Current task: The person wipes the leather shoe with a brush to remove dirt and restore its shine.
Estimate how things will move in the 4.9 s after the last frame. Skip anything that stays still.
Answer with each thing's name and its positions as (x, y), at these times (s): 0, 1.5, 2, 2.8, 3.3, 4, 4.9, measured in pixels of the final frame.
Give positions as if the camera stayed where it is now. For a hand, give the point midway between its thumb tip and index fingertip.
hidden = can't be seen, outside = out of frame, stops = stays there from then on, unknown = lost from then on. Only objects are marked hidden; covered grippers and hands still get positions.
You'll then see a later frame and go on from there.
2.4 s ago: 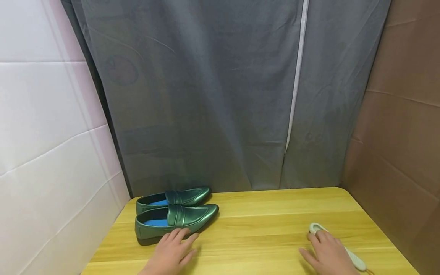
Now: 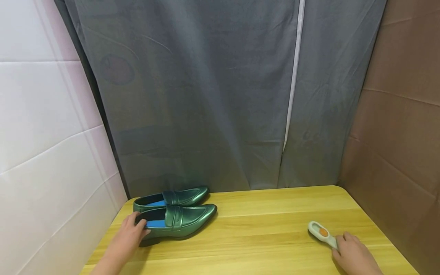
shiny green leather loafer: (175, 223) (179, 225) (189, 229) (218, 235) (228, 237) (240, 237) (249, 238)
pale green brush with orange button: (332, 241) (332, 240) (329, 239) (316, 237) (308, 238) (299, 239) (286, 238)
left hand: (140, 227) (141, 230) (151, 231) (177, 235) (190, 236) (202, 235) (213, 230)
right hand: (323, 244) (322, 244) (318, 243) (304, 241) (296, 241) (286, 241) (275, 240)

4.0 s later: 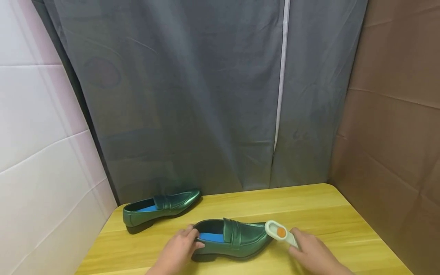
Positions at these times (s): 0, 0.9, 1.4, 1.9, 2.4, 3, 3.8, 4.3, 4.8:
shiny green leather loafer: (232, 240) (242, 240) (239, 239) (237, 241) (239, 241) (239, 236) (238, 238) (239, 236) (240, 234)
pale green brush with orange button: (291, 239) (278, 239) (270, 238) (262, 237) (247, 234) (231, 227) (241, 228) (255, 228) (269, 225)
left hand: (194, 240) (205, 234) (206, 230) (203, 228) (202, 225) (201, 220) stops
right hand: (279, 242) (267, 241) (257, 239) (249, 238) (235, 235) (218, 227) (229, 230) (241, 227) (255, 226)

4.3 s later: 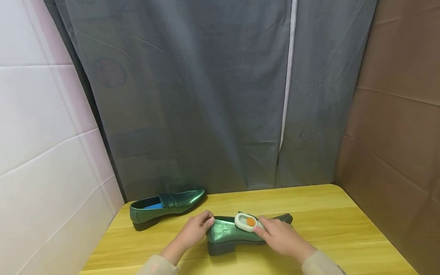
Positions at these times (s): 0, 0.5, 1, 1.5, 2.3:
pale green brush with orange button: (260, 227) (274, 224) (285, 221) (295, 215) (300, 214)
right hand: (246, 226) (260, 225) (270, 218) (281, 217) (286, 215)

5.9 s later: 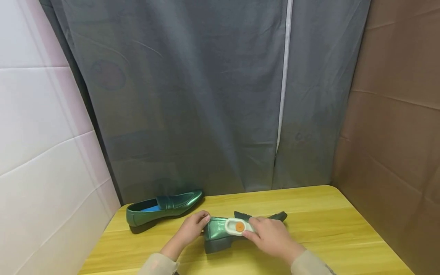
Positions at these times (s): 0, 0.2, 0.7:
pale green brush with orange button: (249, 228) (254, 228) (266, 227)
right hand: (237, 231) (242, 230) (253, 229)

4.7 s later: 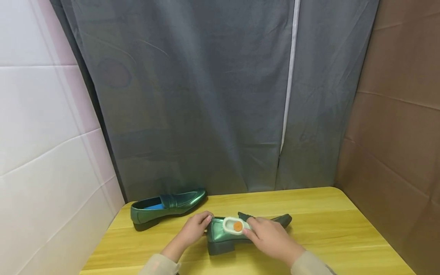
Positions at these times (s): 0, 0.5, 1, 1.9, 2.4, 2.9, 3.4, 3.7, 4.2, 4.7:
pale green brush with orange button: (247, 228) (232, 228) (227, 225) (244, 232) (258, 231) (270, 228) (285, 226) (291, 223) (302, 219) (304, 219)
right hand: (237, 231) (223, 227) (218, 226) (234, 232) (247, 227) (258, 225) (274, 225) (280, 223) (291, 218) (293, 220)

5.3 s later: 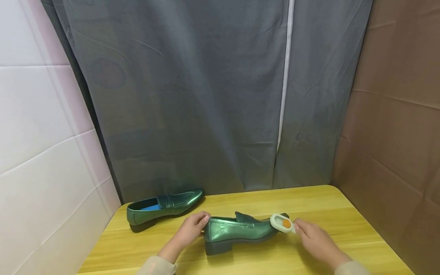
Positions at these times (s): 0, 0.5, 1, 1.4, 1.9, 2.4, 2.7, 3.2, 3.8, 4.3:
pale green brush with orange button: (294, 228) (278, 234) (260, 239) (243, 243) (226, 245) (220, 245) (220, 242) (233, 237) (260, 233) (280, 228)
right hand: (282, 226) (266, 233) (248, 236) (234, 242) (217, 244) (212, 242) (211, 239) (223, 233) (250, 229) (269, 223)

